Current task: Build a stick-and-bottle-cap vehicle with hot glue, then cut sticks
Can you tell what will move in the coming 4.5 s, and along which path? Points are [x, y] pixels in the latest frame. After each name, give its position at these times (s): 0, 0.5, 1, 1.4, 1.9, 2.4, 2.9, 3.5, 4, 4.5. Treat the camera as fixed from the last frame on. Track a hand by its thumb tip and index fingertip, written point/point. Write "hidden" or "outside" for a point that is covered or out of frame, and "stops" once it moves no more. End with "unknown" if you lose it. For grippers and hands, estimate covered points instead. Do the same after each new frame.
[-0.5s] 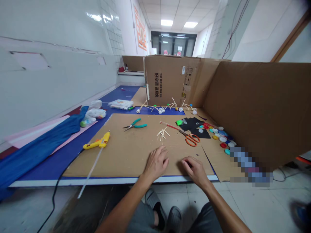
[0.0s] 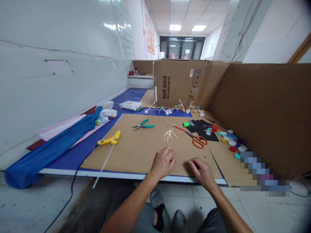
smartphone with lit screen: [262, 173] [262, 173] [262, 173] [262, 173] [253, 164] [261, 172] [259, 170] [189, 147] [199, 136] [203, 138]
left hand: [173, 159]/[176, 154] [173, 158]/[174, 163] [171, 156]/[174, 158] [172, 157]/[174, 159] [173, 156]/[175, 154] [166, 138]/[165, 131] [166, 139]/[166, 132] stops
right hand: [190, 162]/[189, 165] [192, 161]/[191, 163] [192, 160]/[191, 162] [193, 160]/[192, 163] [245, 162]/[250, 160] [256, 176]/[275, 172] [256, 174]/[275, 174] [190, 156]/[197, 148] [199, 143]/[208, 141] [204, 144]/[208, 138]

